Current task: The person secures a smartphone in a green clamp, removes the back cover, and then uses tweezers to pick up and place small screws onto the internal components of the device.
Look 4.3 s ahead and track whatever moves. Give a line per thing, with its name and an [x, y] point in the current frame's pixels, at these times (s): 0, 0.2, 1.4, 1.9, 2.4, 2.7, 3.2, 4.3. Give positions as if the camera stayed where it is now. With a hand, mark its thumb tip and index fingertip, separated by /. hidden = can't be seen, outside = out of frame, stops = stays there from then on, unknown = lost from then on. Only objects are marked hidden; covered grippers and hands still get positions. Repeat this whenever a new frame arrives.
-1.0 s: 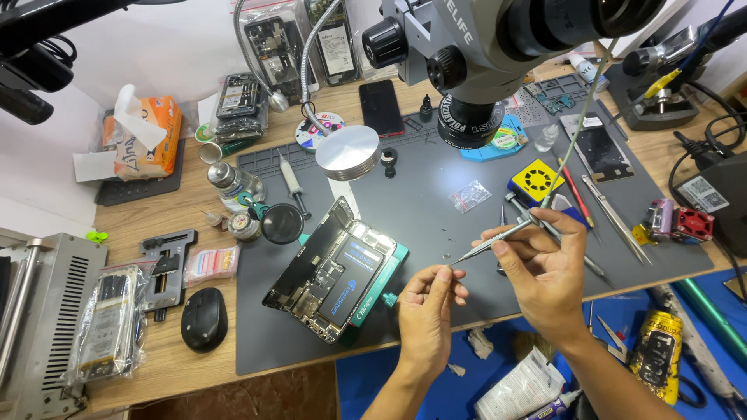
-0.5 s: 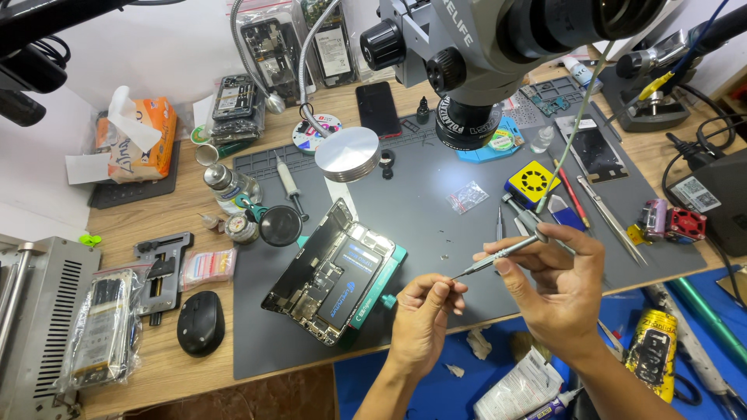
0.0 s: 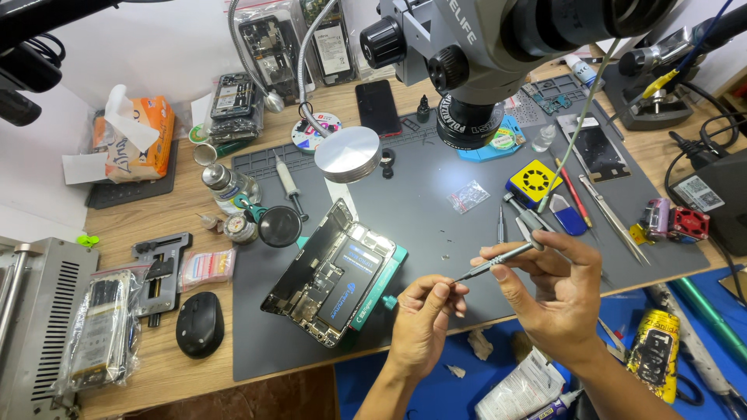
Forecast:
left hand: [445, 286]/[452, 284] [443, 286]/[451, 283] [441, 283]/[448, 277] stops
right hand: [499, 274]/[538, 239] [498, 274]/[539, 242] [490, 264]/[533, 232] [492, 271]/[537, 243] [484, 276]/[530, 250] [486, 283]/[526, 259] [487, 278]/[532, 256] [492, 264]/[534, 245]

